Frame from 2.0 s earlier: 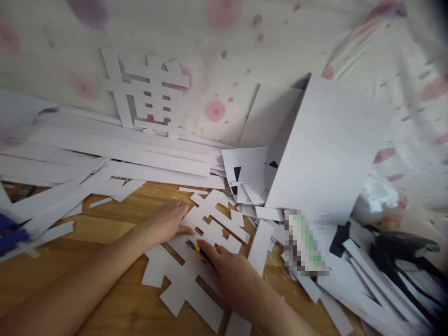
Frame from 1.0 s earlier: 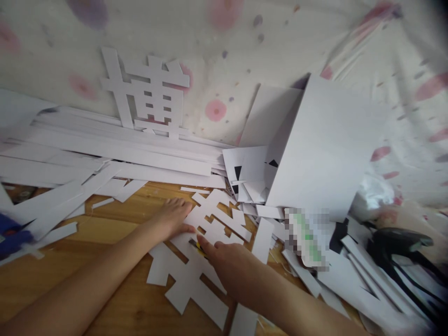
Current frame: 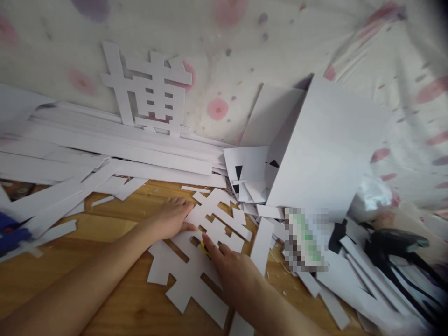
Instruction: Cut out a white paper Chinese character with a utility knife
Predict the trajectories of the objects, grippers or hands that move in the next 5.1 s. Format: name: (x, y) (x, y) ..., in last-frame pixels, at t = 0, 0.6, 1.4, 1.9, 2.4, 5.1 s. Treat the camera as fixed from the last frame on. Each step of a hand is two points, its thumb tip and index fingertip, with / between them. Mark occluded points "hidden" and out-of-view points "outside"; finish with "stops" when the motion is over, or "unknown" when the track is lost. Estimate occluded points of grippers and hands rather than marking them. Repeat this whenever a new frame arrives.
white cut-out Chinese character: (201, 256) (200, 255) (200, 255) (200, 255) (199, 255) (222, 236)
left hand: (199, 226)/(189, 217) (196, 226)/(188, 217) (196, 226)/(189, 218) (195, 227)/(189, 217) (194, 226)/(188, 217) (193, 195)/(197, 198)

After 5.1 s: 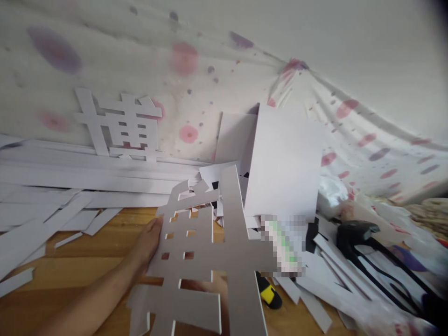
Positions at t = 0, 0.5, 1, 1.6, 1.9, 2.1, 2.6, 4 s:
white cut-out Chinese character: (199, 257) (186, 238) (182, 227) (177, 213) (170, 205) (167, 200) (171, 204) (177, 193)
yellow and black utility knife: hidden hidden (246, 269) (259, 288) (241, 285) (210, 262) (203, 238) (200, 247)
left hand: (168, 218)/(173, 221) (160, 208)/(166, 216) unknown

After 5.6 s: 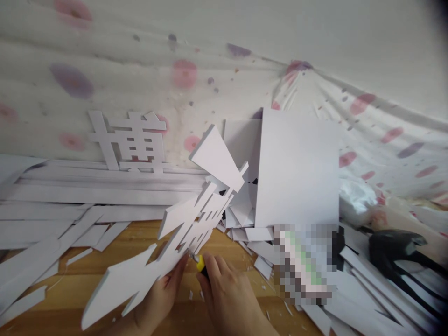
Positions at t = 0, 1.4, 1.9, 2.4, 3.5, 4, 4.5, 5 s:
white cut-out Chinese character: (189, 224) hidden (194, 225) hidden (186, 210) (185, 209) (186, 212) (189, 212)
yellow and black utility knife: (202, 268) (211, 265) (207, 270) (208, 268) (212, 260) stops
right hand: (204, 275)/(201, 268) (205, 261)/(204, 272) (206, 263)/(204, 278) (206, 263)/(204, 275) (210, 264)/(210, 256) (209, 266)/(207, 247) (208, 267)/(206, 246) (209, 266)/(207, 244)

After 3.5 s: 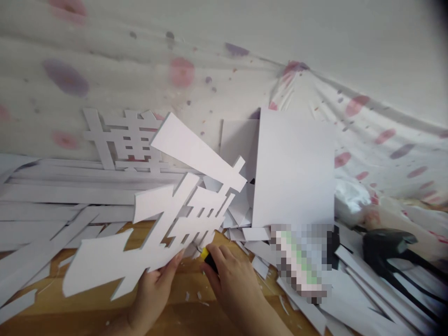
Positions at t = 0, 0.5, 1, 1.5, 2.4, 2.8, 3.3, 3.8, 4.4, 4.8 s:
white cut-out Chinese character: (183, 210) (182, 208) (183, 212) (186, 212) (192, 221) (192, 220) (197, 222) (189, 215) (183, 209) (177, 206)
yellow and black utility knife: (209, 260) (208, 261) (209, 262) (209, 262) (210, 264) (219, 273) (218, 278) (218, 278) (217, 280) (211, 289)
right hand: (207, 264)/(207, 256) (206, 266)/(205, 248) (205, 267)/(203, 246) (206, 266)/(204, 244) (208, 269)/(208, 245) (212, 260)/(209, 268) (210, 259)/(207, 270) (210, 259)/(208, 270) (209, 256)/(206, 263) (198, 256)/(199, 259)

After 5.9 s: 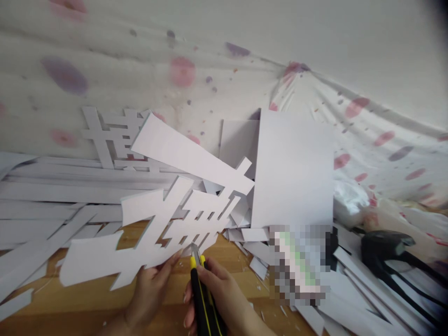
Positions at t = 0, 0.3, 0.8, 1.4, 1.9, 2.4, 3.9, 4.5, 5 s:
white cut-out Chinese character: (178, 207) (179, 206) (182, 212) (185, 216) (183, 214) (182, 214) (170, 202) (175, 220) (171, 234)
yellow and black utility knife: (203, 292) (205, 289) (204, 289) (205, 287) (207, 285) (212, 287) (212, 286) (214, 284) (213, 283)
left hand: (180, 250)/(182, 245) (179, 250)/(180, 243) (179, 251)/(181, 244) (179, 252)/(180, 248) (177, 251)/(179, 245) (178, 251)/(179, 243) (175, 247)/(173, 237) (163, 239)/(160, 231) (158, 235)/(162, 229)
right hand: (195, 260)/(195, 268) (198, 258)/(199, 264) (193, 258)/(199, 262) (193, 266)/(196, 263) (196, 263)/(196, 259) stops

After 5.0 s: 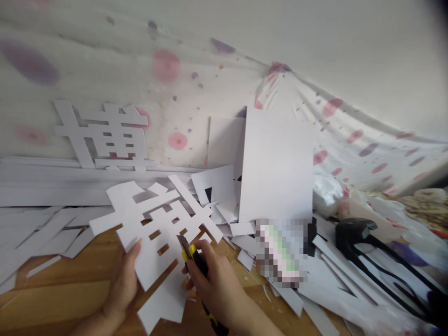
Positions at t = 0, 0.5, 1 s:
white cut-out Chinese character: (158, 233) (166, 234) (173, 239)
left hand: (143, 236)/(148, 230) (154, 236)/(163, 235) (160, 239)/(164, 247)
right hand: (189, 262)/(186, 254) (187, 265)/(185, 259) (183, 270)/(181, 267)

